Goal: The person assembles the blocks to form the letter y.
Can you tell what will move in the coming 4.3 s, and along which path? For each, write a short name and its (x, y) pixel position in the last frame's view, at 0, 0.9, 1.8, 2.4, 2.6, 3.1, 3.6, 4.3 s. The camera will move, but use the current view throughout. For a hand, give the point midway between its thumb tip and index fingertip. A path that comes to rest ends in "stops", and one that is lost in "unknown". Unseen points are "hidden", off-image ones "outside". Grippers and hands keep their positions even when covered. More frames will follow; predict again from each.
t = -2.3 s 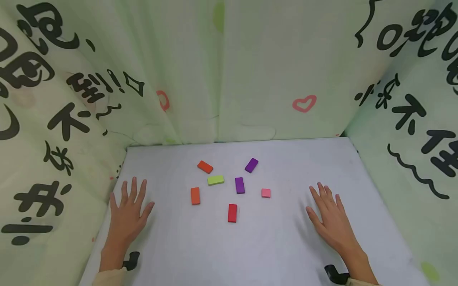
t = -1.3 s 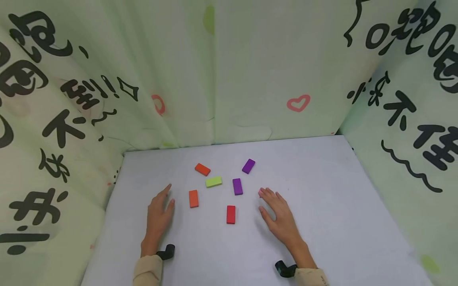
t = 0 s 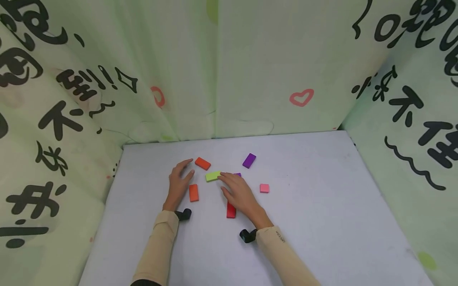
left hand: (201, 165) (206, 163) (207, 159) stops
right hand: (227, 182) (220, 177) (218, 174) (217, 173) (216, 173) (216, 172) (215, 172) (228, 174)

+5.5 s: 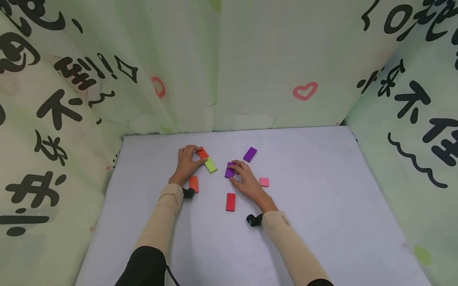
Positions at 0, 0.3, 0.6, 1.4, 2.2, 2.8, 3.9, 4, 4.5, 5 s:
purple rectangular block: (250, 154) (250, 154) (250, 154) (250, 154) (250, 153) (246, 154) (233, 151) stops
right hand: (235, 173) (231, 170) (229, 168) (229, 167) (249, 156) (250, 157) (241, 154) stops

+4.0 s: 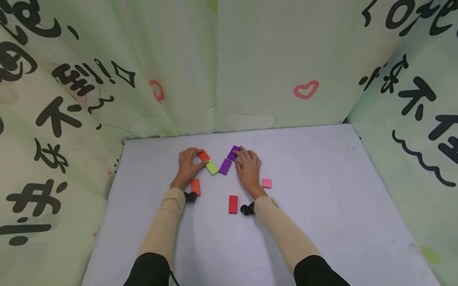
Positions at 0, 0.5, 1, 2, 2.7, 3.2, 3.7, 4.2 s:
small pink square block: (267, 184) (267, 184) (267, 184) hidden (267, 183) (264, 183) (249, 182) (231, 183)
right hand: (241, 155) (239, 155) (239, 156) (257, 162) (274, 181) (272, 183) (257, 183) (240, 182)

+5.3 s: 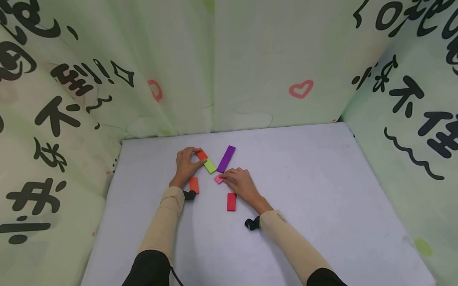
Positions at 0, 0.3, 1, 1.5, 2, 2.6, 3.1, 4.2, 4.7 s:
left hand: (210, 155) (210, 155) (210, 155) (210, 155) (210, 159) (222, 174) stops
right hand: (228, 178) (227, 177) (226, 175) (226, 175) (232, 167) (237, 154) (234, 156) stops

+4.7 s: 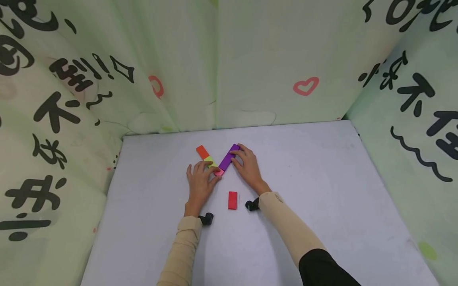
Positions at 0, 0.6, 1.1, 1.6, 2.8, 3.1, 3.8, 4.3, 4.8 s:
left hand: (226, 172) (226, 173) (226, 172) (226, 172) (226, 172) (222, 172) (206, 186) (204, 194) (208, 194)

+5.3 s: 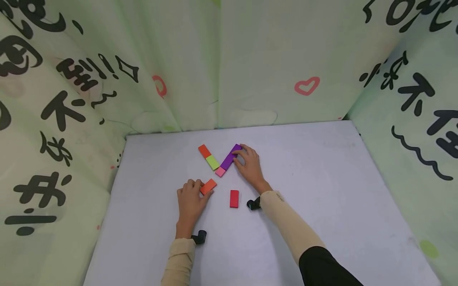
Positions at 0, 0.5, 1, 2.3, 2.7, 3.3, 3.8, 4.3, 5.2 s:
left hand: (214, 188) (216, 185) (219, 181) (219, 179) (219, 180) (218, 181) (220, 187) (235, 197) (239, 200)

